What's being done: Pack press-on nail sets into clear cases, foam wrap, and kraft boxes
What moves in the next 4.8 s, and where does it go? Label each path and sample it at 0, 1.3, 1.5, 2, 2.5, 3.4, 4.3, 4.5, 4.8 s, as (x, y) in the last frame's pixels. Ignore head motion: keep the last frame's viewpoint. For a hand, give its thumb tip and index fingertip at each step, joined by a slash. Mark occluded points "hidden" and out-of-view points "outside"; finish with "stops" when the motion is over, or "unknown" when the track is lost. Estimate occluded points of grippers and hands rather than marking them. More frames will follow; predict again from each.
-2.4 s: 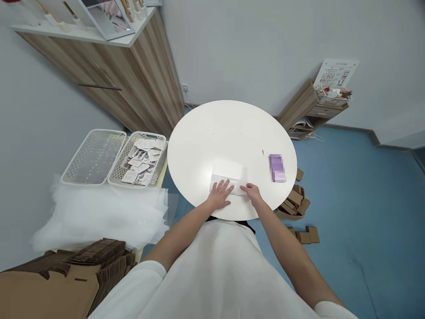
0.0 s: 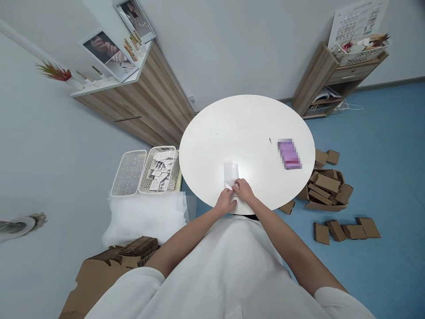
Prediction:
white foam-wrapped nail case: (230, 178) (232, 184) (232, 184) (231, 182) (231, 183) (197, 166) (191, 164) stops
left hand: (235, 201)/(236, 193) (228, 194)/(230, 191) (228, 189)/(228, 187) (227, 187)/(225, 189) (221, 187)/(219, 188) (194, 176)/(192, 169) (191, 181)/(184, 171) (193, 189)/(184, 179) (197, 205)/(198, 197)
right hand: (236, 187)/(235, 185) (235, 195)/(237, 193) (233, 185)/(238, 189) (238, 182)/(238, 179) (244, 184)/(243, 182) (199, 165)/(203, 163) (198, 170)/(205, 165) (203, 181)/(209, 173) (205, 195)/(207, 188)

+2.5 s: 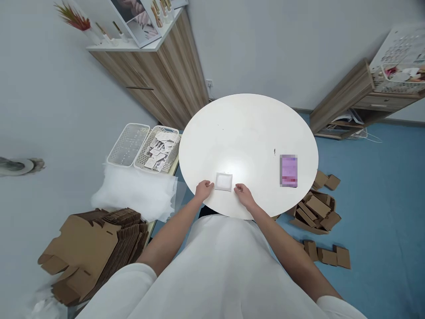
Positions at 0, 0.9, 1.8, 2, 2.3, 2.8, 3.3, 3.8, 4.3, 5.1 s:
white foam-wrapped nail case: (224, 182) (195, 156) (190, 152) stops
left hand: (213, 184)/(211, 184) (190, 165)/(190, 157) (186, 169)/(182, 157) (186, 177)/(180, 165) (186, 195)/(188, 187) (128, 234)/(127, 223) (85, 285)/(84, 276) (82, 291)/(83, 280) (95, 286)/(93, 272) (93, 280)/(97, 273)
right hand: (236, 187)/(236, 185) (198, 156)/(202, 154) (195, 161)/(204, 157) (197, 173)/(205, 167) (195, 187)/(199, 180) (148, 215)/(148, 208) (117, 229)/(110, 222) (114, 227)/(117, 226) (113, 228)/(110, 221) (98, 223)/(101, 217)

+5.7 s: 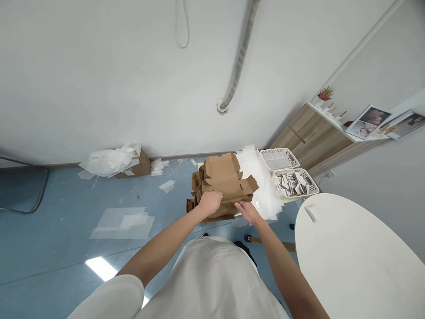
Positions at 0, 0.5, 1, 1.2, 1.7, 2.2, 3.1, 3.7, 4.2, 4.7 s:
kraft cardboard mailer box: (225, 179) (225, 183) (253, 186) (282, 197) (361, 271) (362, 292) (353, 284) (344, 283) stops
left hand: (221, 198)/(218, 203) (224, 206)/(224, 206) (229, 191)/(219, 176) (256, 200)/(255, 194) (328, 256)/(326, 252) (336, 269)/(337, 267) (323, 274)/(330, 268) (321, 272)/(322, 278) (327, 276)/(344, 267) (321, 275)/(343, 269)
right hand: (236, 203)/(236, 209) (253, 191)/(250, 191) (285, 205)/(282, 199) (319, 229)/(314, 220) outside/(393, 317) outside outside (378, 306)/(373, 303) (376, 308)/(368, 300) (364, 307)/(383, 310)

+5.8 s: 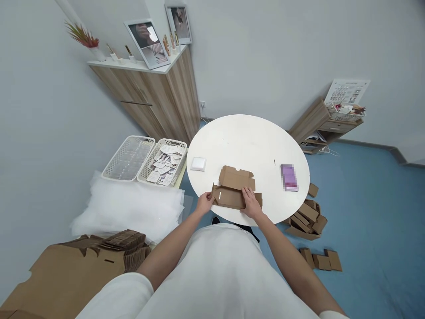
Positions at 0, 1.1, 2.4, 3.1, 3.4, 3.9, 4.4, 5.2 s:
left hand: (213, 198)/(214, 195) (218, 197)/(217, 193) (220, 210)/(222, 183) (222, 212)/(222, 185) (223, 213)/(222, 185) (226, 214)/(223, 185) (226, 212)/(224, 183) (218, 202)/(219, 201)
right hand: (242, 210)/(242, 188) (237, 214)/(239, 188) (239, 215)/(239, 188) (250, 206)/(254, 199) (249, 203)/(253, 197) (244, 202)/(246, 193) (246, 202)/(247, 200) (247, 202)/(248, 202)

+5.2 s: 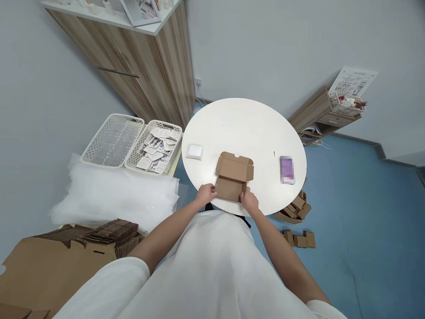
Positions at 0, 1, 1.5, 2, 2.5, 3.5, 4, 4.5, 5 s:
white foam-wrapped nail case: (195, 152) (195, 152) (195, 152) (195, 152) (195, 152) (193, 148) (197, 152) (244, 162) (265, 171)
kraft cardboard mailer box: (232, 179) (234, 177) (243, 173) (251, 163) stops
left hand: (215, 194)/(216, 192) (216, 185)/(215, 183) (229, 187)/(229, 179) (241, 182)/(237, 168) (239, 183)/(231, 172) (192, 155)/(189, 148) (196, 162)/(194, 154) (228, 169)/(228, 158) (242, 175)/(244, 169)
right hand: (244, 194)/(244, 194) (252, 189)/(250, 186) (254, 188)/(256, 183) (261, 179)/(262, 172) (261, 183)/(267, 173) (198, 159)/(202, 151) (203, 164)/(206, 157) (240, 176)/(241, 165) (255, 181)/(254, 173)

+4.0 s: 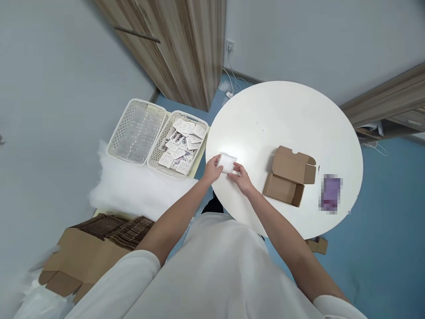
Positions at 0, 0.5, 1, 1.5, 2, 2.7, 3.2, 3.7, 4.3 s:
white foam-wrapped nail case: (227, 164) (292, 202) (320, 219) (330, 242) (330, 242) (330, 242) (330, 242) (330, 242) hidden
kraft cardboard mailer box: (289, 179) (289, 179) (289, 179) (286, 180) (283, 189) (282, 188) (288, 193) (284, 209) (281, 209)
left hand: (222, 167)/(220, 155) (259, 185)/(261, 171) (274, 193)/(277, 185) (266, 194)/(267, 181) (266, 205)/(265, 194) (268, 171)/(263, 171) (268, 178)/(274, 181) (274, 193)/(269, 196) (279, 208)/(272, 196)
right hand: (230, 174)/(234, 163) (274, 200)/(277, 184) (290, 206)/(290, 192) (291, 207)/(293, 196) (292, 219)/(294, 203) (317, 189)/(300, 184) (330, 197)/(309, 189) (322, 210)/(302, 208) (300, 216)/(295, 204)

